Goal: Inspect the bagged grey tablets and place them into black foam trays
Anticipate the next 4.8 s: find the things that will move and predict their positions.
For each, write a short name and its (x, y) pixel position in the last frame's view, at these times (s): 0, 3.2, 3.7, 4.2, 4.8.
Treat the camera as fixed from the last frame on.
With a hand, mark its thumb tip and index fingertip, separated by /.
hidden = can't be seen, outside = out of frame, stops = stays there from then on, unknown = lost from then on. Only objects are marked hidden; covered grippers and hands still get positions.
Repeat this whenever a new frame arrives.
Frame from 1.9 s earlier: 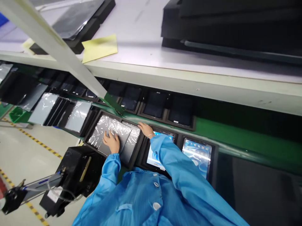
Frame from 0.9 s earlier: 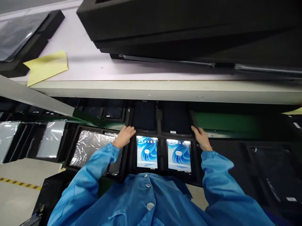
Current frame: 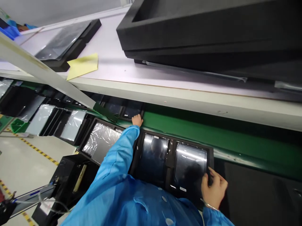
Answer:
black foam tray: (123, 109) (183, 167) stops
bagged grey tablet: (113, 105) outside outside outside outside
bagged grey tablet: (133, 109) outside outside outside outside
left hand: (144, 119)/(141, 115) outside/(174, 175) outside/(170, 175) outside/(183, 180) outside
right hand: (203, 172)/(206, 167) outside unknown

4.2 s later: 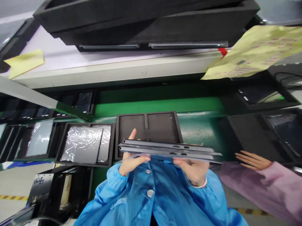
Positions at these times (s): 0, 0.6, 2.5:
bagged grey tablet: (168, 146) (180, 140) (164, 163)
bagged grey tablet: (169, 154) (182, 154) (164, 154)
left hand: (151, 159)/(144, 134) (156, 160)/(133, 146) unknown

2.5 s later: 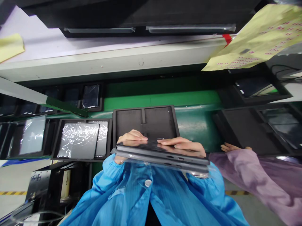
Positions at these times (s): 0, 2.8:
bagged grey tablet: (161, 158) (150, 169)
bagged grey tablet: (161, 149) (153, 160)

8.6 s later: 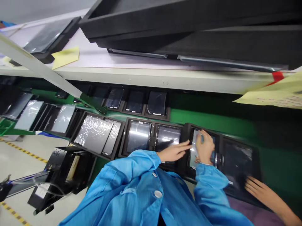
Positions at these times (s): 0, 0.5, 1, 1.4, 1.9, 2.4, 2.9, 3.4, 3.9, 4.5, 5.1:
black foam tray: (220, 161) (243, 183) stops
bagged grey tablet: (204, 154) (223, 173) stops
bagged grey tablet: (237, 166) (240, 151) stops
black foam tray: (146, 104) (144, 102) (150, 112) (150, 139) stops
bagged grey tablet: (135, 102) (134, 100) (137, 109) (137, 133) (126, 133) (128, 138) (135, 145) (131, 144) (86, 135) (92, 132) (92, 132)
bagged grey tablet with sticker: (157, 103) (154, 100) (164, 109) (160, 135) (176, 141) (155, 153) (138, 173) (147, 160) (133, 161) (111, 134) (133, 150)
left hand: (180, 151)/(189, 146) (133, 113)/(132, 109) (126, 128)/(130, 129) (144, 141)/(137, 132) (129, 131)/(126, 120) (123, 134)/(117, 122) (131, 139)/(123, 123) (124, 139)/(120, 130) (82, 128)/(80, 128) (116, 124)/(117, 115) (152, 148)/(163, 140)
right hand: (198, 135)/(197, 132) (170, 110)/(173, 110) unknown

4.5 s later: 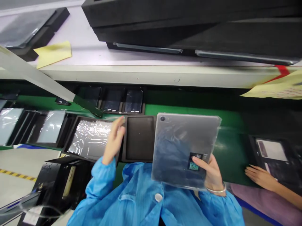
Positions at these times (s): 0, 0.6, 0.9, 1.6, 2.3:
bagged grey tablet with sticker: (184, 151) (193, 157) (196, 157) (211, 162) (207, 174)
left hand: (122, 128)/(120, 117) (174, 151)/(191, 141) (176, 152)/(196, 142) (182, 156)/(202, 141) (171, 159)/(175, 145)
right hand: (189, 155)/(192, 152) (194, 163)/(196, 156) (196, 165)/(199, 157) (203, 172)/(206, 158) unknown

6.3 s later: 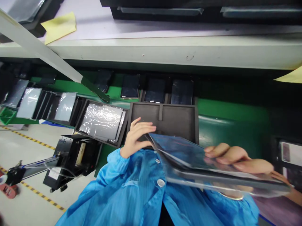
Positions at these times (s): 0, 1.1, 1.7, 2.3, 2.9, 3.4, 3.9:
black foam tray: (162, 123) (162, 123) (162, 123) (162, 123) (159, 126) (169, 129) (220, 142)
bagged grey tablet with sticker: (212, 164) (176, 143) (180, 137) (185, 143) (182, 126) (190, 133) (242, 149)
left hand: (156, 143)/(157, 135) (159, 125)/(149, 102) (164, 128)/(151, 98) (171, 128)/(157, 103) (133, 122)/(128, 117) (140, 119)/(137, 117) (191, 137)/(187, 127)

